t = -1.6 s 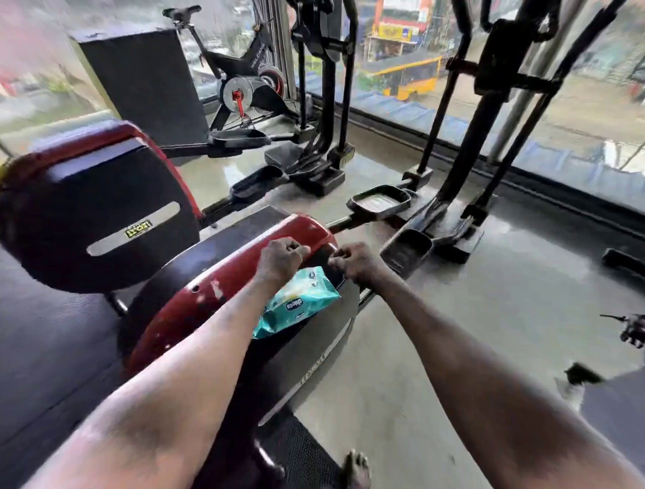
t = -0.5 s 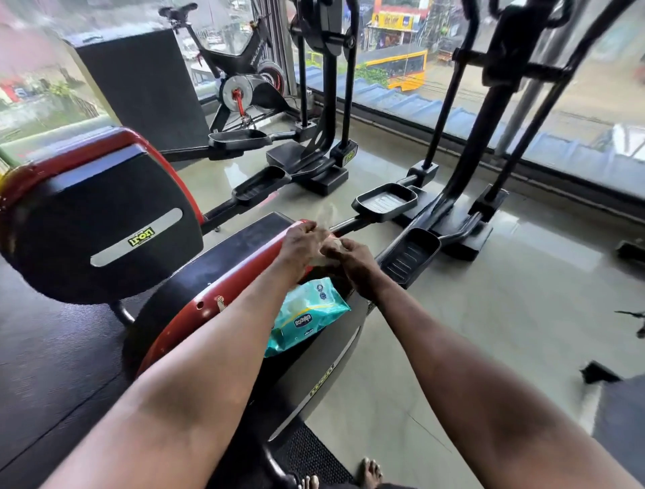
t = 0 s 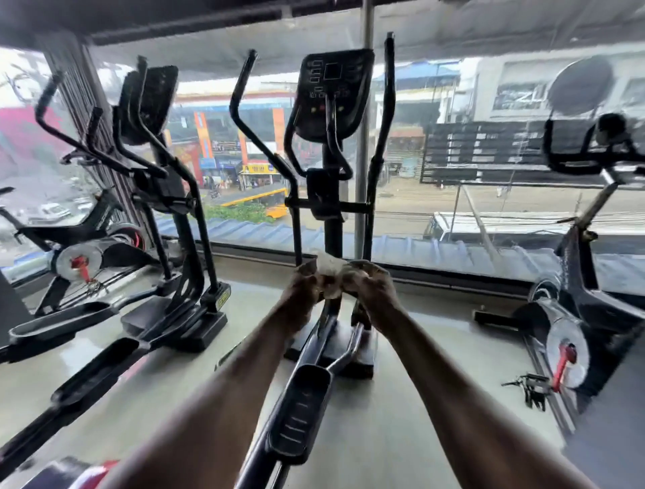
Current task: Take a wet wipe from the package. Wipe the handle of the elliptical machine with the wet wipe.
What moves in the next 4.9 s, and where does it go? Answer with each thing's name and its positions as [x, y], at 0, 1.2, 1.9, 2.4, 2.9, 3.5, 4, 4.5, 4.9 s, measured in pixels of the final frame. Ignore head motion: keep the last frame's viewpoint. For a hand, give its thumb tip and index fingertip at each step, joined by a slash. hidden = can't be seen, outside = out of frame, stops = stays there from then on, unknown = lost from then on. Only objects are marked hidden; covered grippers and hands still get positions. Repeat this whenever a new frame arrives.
white wet wipe: [331, 269] [395, 58] hidden hidden hidden [384, 58] [381, 66] hidden hidden
left hand: [331, 284]/[339, 275] [384, 63]/[390, 61] unknown
right hand: [342, 279]/[338, 273] [394, 57]/[394, 54] unknown

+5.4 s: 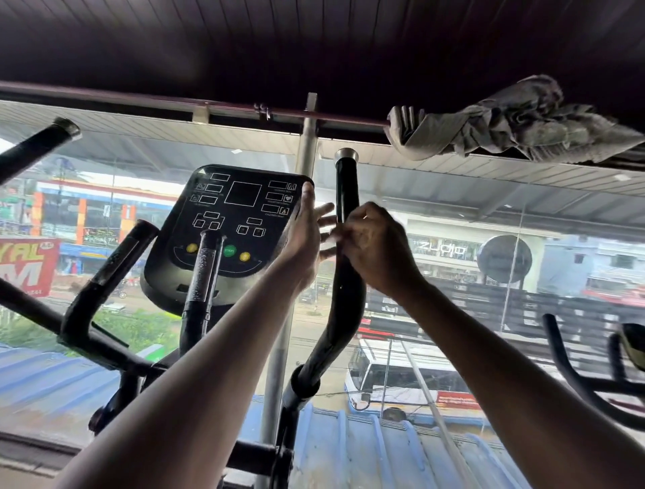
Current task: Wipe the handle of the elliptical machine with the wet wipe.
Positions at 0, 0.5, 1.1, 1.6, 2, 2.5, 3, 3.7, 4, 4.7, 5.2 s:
white wet wipe: hidden [356, 258] [342, 318] [337, 282] [336, 329] [327, 337] [328, 321] [323, 376] [312, 378] [309, 379] [299, 384]
left hand: [307, 187]/[335, 208] [310, 200]/[339, 215] [313, 239]/[343, 253] [303, 259]/[340, 275] [298, 284]/[322, 300] [333, 333]/[328, 329] [325, 336]/[331, 319] [315, 366]/[314, 337] [310, 378]/[308, 349] [303, 382]/[307, 370] [305, 390]/[305, 376]
right hand: [341, 236]/[336, 234] [363, 250]/[362, 245] [349, 312]/[342, 304] [350, 288]/[347, 273] [335, 321]/[329, 306] [335, 337]/[348, 333] [344, 332]/[330, 325] [338, 328]/[334, 319] [336, 333]/[336, 315] stops

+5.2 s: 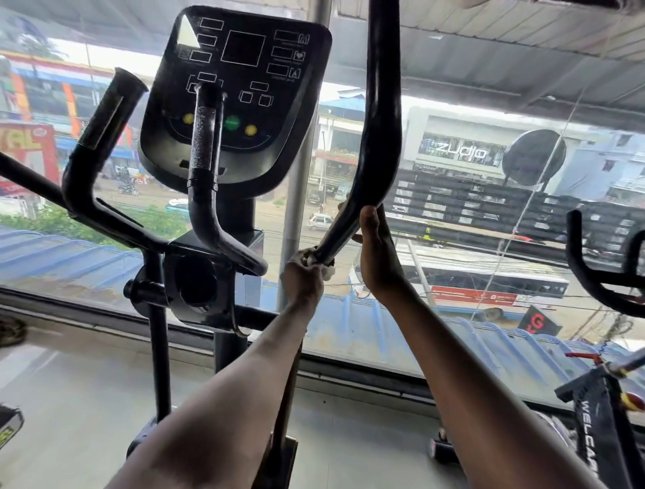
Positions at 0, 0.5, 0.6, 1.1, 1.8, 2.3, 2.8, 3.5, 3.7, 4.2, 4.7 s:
white wet wipe: [314, 261] [319, 264] [323, 265] [349, 241] [369, 216] [377, 212] [365, 235] [347, 248] [345, 255] [345, 253] [328, 256]
left hand: [321, 267]/[321, 254] [314, 252]/[313, 243] [313, 236]/[316, 230] [326, 224]/[343, 228] [328, 211]/[344, 211] [352, 178]/[368, 195] [359, 191]/[367, 200] [328, 213]/[342, 226] [327, 232]/[346, 235] [319, 250]/[331, 242] [348, 251]/[336, 240]
right hand: [364, 204]/[353, 192] [316, 263]/[329, 266] [318, 261]/[328, 265] [342, 243]/[362, 238] [367, 218]/[379, 207] [382, 209]/[385, 189] [367, 231]/[367, 217] [343, 251]/[349, 227] [339, 250]/[350, 248] [339, 255]/[355, 251] [333, 259]/[332, 253]

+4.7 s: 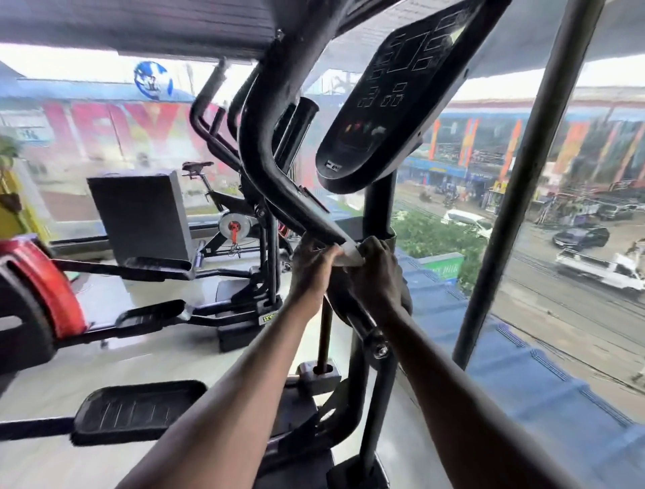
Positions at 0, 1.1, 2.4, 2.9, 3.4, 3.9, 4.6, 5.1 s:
white wet wipe: [348, 256] [351, 241] [325, 215] [316, 203] [307, 175] [281, 150] [271, 148] [272, 139]
left hand: [342, 251]/[341, 237] [330, 236]/[336, 238] [315, 213]/[286, 220] [286, 197]/[255, 187] [277, 199]/[260, 159] [267, 172]/[246, 129] [278, 140]/[259, 115] [254, 148]/[248, 125]
right hand: [352, 262]/[359, 256] [359, 268]/[350, 240] [336, 221]/[316, 209] [316, 195]/[308, 193] [319, 190]/[302, 186] [288, 158]/[273, 133] [276, 161]/[272, 152] [269, 144]/[276, 144]

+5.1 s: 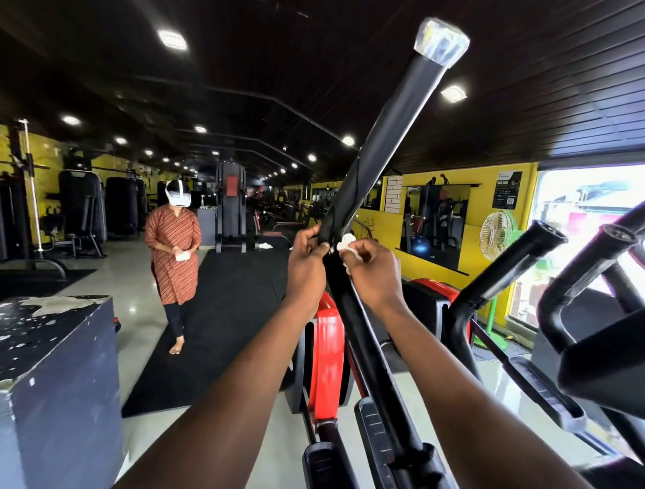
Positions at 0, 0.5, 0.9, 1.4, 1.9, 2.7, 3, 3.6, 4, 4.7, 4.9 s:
white wet wipe: [347, 245] [331, 225] [333, 215] [341, 217] [367, 156] [375, 143] [394, 112] [436, 81] [406, 94] [409, 82] [435, 64]
left hand: [322, 245]/[329, 232] [309, 217]/[327, 218] [309, 199]/[334, 208] [331, 165]/[358, 187] [341, 135]/[366, 158] [370, 83]/[404, 128] [385, 62]/[427, 104] [414, 41]/[433, 100] [400, 58]/[429, 94] [383, 23]/[443, 89] [377, 31]/[426, 82]
right hand: [345, 248]/[346, 249] [331, 238]/[327, 222] [340, 226]/[332, 202] [347, 226]/[338, 209] [377, 162]/[371, 137] [388, 152]/[380, 117] [405, 123]/[397, 84] [444, 79]/[450, 67] [415, 95]/[422, 77] [401, 42]/[402, 54] [389, 84]/[453, 28]

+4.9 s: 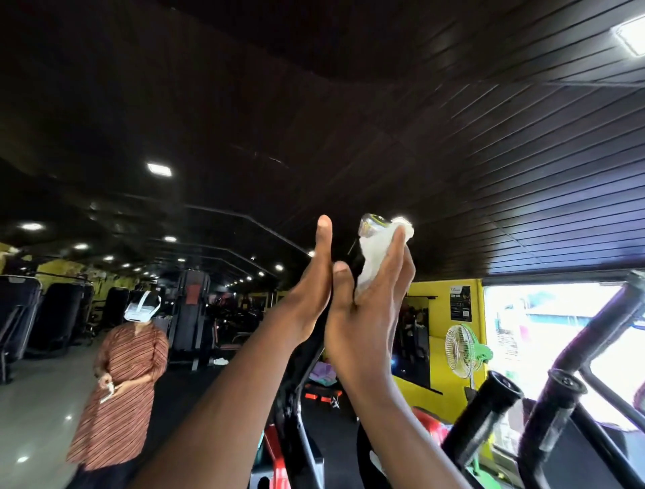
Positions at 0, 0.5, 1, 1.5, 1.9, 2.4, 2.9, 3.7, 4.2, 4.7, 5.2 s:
white wet wipe: [377, 248] [358, 268] [343, 325] [348, 324] [338, 333] [316, 366] [307, 411] [315, 454] outside outside outside
left hand: [328, 218]/[372, 249] [323, 237]/[375, 262] [324, 268]/[355, 283] [321, 280]/[353, 303] [302, 313]/[332, 336] [286, 337]/[309, 355] [280, 361]/[291, 372] [287, 424]/[304, 442] outside outside outside
right hand: [340, 260]/[388, 224] [365, 265]/[346, 253] [351, 301]/[335, 282] [351, 312]/[337, 292] [328, 332]/[316, 315] [292, 393]/[285, 368] [297, 422]/[291, 423] [304, 475]/[309, 473] outside outside outside

